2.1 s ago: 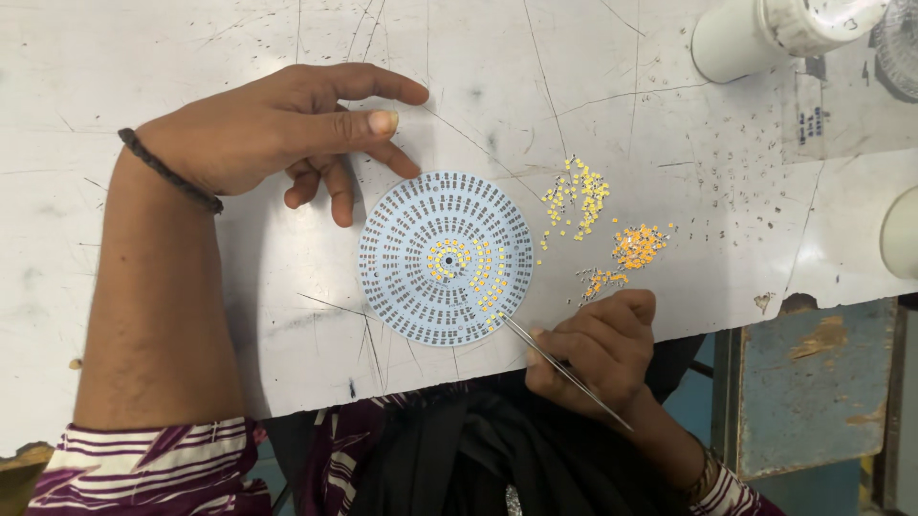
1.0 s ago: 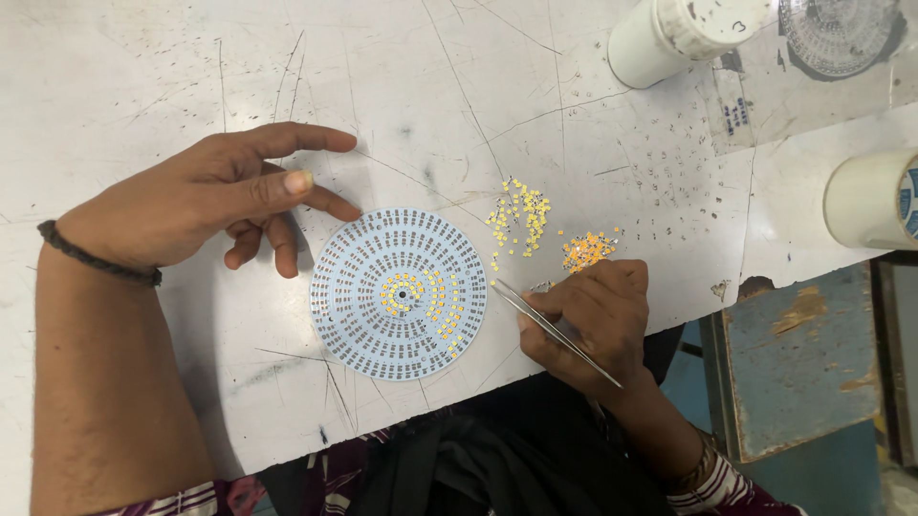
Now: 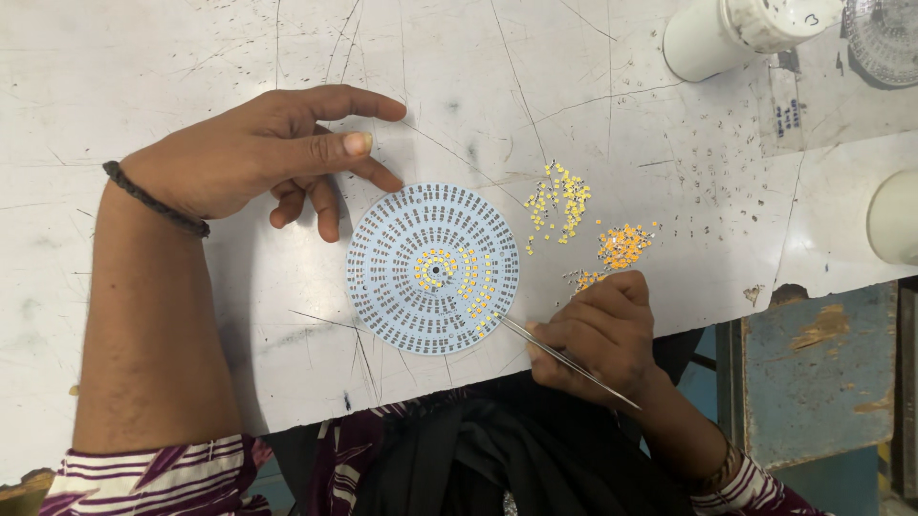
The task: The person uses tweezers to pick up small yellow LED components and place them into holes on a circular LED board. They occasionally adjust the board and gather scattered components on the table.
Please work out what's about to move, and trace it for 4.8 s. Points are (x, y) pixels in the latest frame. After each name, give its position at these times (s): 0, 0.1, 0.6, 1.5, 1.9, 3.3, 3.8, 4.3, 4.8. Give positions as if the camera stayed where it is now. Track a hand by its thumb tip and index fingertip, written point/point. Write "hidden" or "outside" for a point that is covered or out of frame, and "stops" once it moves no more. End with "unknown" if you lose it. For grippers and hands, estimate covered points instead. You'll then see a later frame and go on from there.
metal tweezers: (569, 361) (567, 360) (610, 322) (593, 343) (576, 348) (589, 310) (583, 335) (602, 329) (593, 287)
right hand: (531, 340)/(539, 332) (530, 336)/(538, 330) (562, 301)/(578, 300) (547, 321)/(555, 309) (536, 332)/(542, 322) (552, 296)/(561, 281) (544, 325)/(552, 313) (554, 313)/(561, 296) (560, 275)/(570, 256)

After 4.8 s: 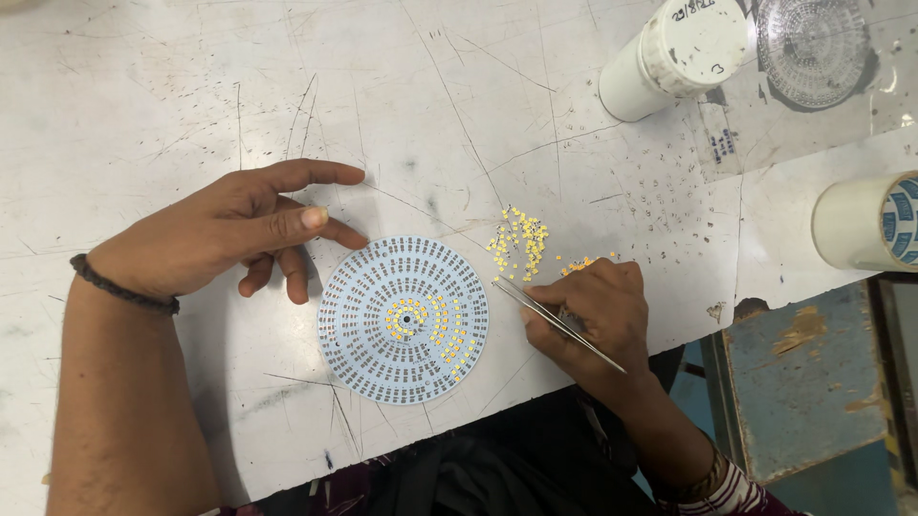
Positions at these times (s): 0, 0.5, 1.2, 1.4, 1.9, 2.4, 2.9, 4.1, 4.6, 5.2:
metal tweezers: (559, 324) (561, 336) (561, 376) (560, 374) (574, 347) (556, 333) (558, 331) (579, 325) (571, 325) (563, 370)
left hand: (327, 210)/(359, 175) (329, 213)/(358, 178) (331, 231)/(363, 189) (337, 230)/(365, 189) (334, 228)/(372, 182) (335, 225)/(370, 182) (331, 227)/(369, 181) (335, 225)/(370, 182) (334, 223)/(369, 184) (336, 232)/(367, 186)
right hand: (528, 315)/(535, 296) (529, 324)/(534, 307) (524, 372)/(524, 354) (521, 372)/(523, 354) (528, 334)/(535, 323) (523, 323)/(525, 304) (523, 323)/(524, 304) (543, 312)/(548, 296) (536, 316)/(544, 297) (526, 366)/(525, 350)

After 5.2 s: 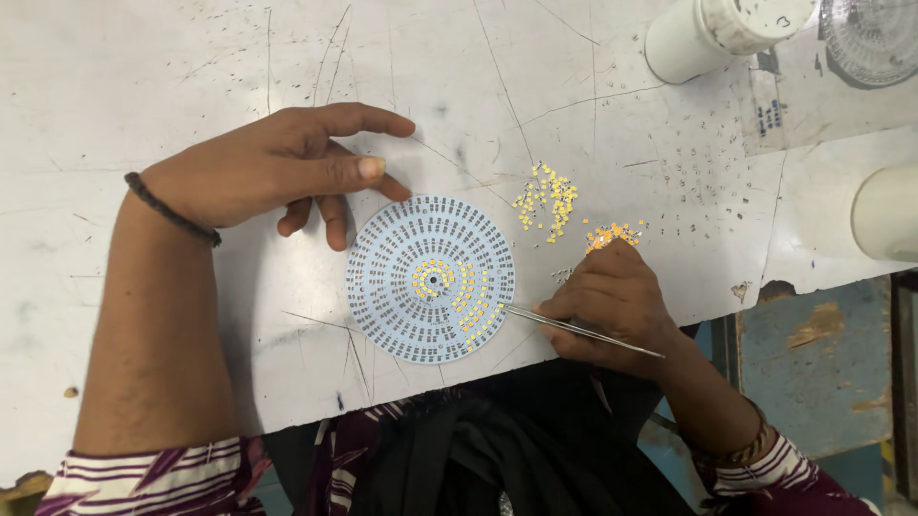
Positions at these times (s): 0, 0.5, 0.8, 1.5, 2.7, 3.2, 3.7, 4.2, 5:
metal tweezers: (585, 333) (582, 330) (585, 333) (599, 267) (583, 319) (579, 322) (619, 291) (611, 287) (591, 317)
right hand: (547, 327)/(548, 311) (540, 326)/(540, 309) (546, 321)/(550, 302) (563, 261)/(572, 239) (540, 318)/(544, 304) (544, 316)/(550, 300) (585, 281)/(594, 262) (573, 281)/(582, 259) (547, 313)/(550, 297)

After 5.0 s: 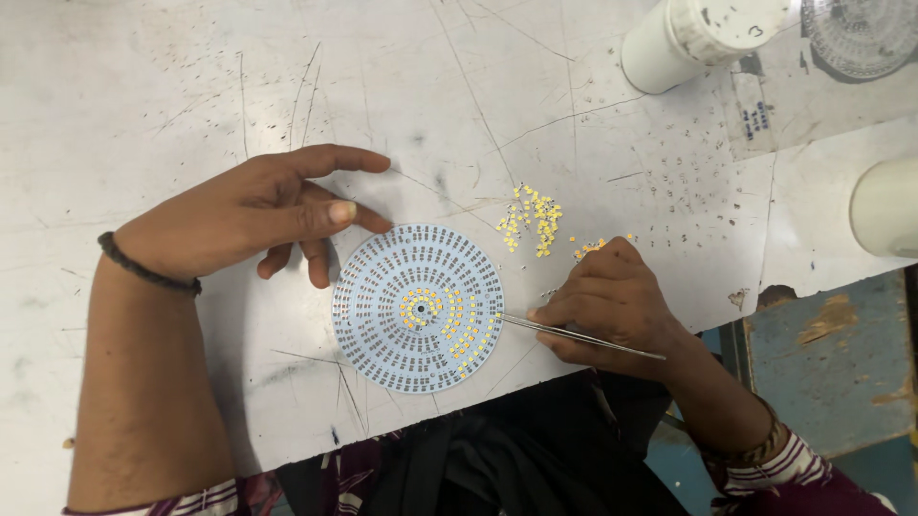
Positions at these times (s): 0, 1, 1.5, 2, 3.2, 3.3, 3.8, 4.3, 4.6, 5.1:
metal tweezers: (582, 337) (625, 306) (624, 293) (608, 296) (587, 333) (580, 332) (578, 329) (591, 289) (586, 286) (579, 328)
left hand: (344, 211)/(378, 166) (344, 208)/(384, 159) (347, 205)/(380, 161) (346, 207)/(381, 162) (341, 218)/(374, 173) (341, 220)/(374, 174) (343, 224)/(376, 174) (342, 216)/(381, 167) (344, 217)/(384, 166) (358, 236)/(388, 185)
right hand: (538, 334)/(540, 318) (582, 297)/(590, 282) (583, 282)/(591, 263) (569, 293)/(578, 268) (546, 328)/(546, 318) (538, 331)/(539, 321) (534, 327)/(530, 317) (554, 286)/(558, 265) (550, 283)/(550, 265) (538, 328)/(539, 319)

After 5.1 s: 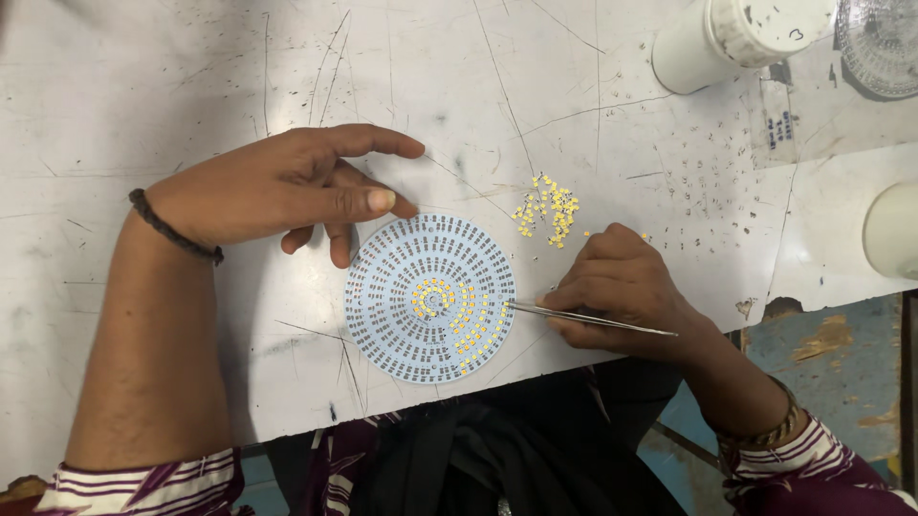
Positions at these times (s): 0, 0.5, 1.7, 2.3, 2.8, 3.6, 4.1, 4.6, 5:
metal tweezers: (592, 320) (608, 316) (628, 299) (628, 305) (600, 287) (588, 289) (772, 165) (759, 230) (675, 274)
left hand: (384, 203)/(414, 156) (383, 197)/(417, 148) (385, 191)/(421, 143) (379, 199)/(419, 146) (386, 197)/(427, 130) stops
right hand: (550, 316)/(553, 307) (565, 308)/(573, 290) (589, 287)/(599, 270) (582, 296)/(586, 278) (553, 297)/(558, 281) (544, 299)/(542, 285) (804, 178)/(758, 190) (735, 216)/(732, 218) (635, 264)/(642, 245)

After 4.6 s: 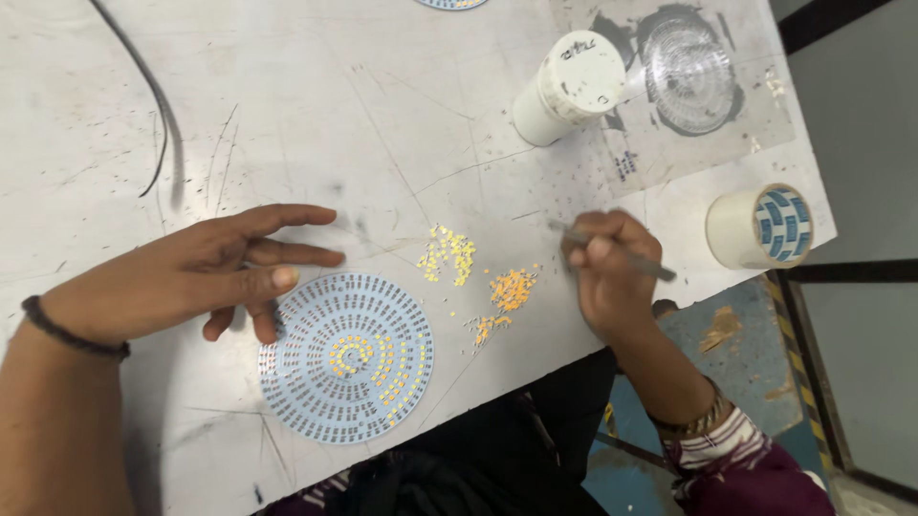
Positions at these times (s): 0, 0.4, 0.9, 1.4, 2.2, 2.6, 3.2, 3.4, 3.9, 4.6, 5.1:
metal tweezers: (614, 251) (565, 299) (558, 297) (567, 298) (498, 383) (491, 381) (567, 352) (565, 355) stops
left hand: (294, 273)/(323, 212) (292, 270)/(326, 209) (294, 273)/(323, 215) (291, 276)/(327, 213) (298, 290)/(332, 222) (309, 292)/(335, 223) (315, 278)/(327, 223) (310, 278)/(322, 219) (315, 275)/(323, 219) stops
right hand: (594, 243)/(593, 245) (532, 296)/(534, 279) (528, 292)/(530, 273) (530, 292)/(532, 275) (461, 384)/(462, 366) (459, 377)/(454, 361) (529, 335)/(539, 327) (529, 338)/(540, 331) (523, 341)/(531, 329) stops

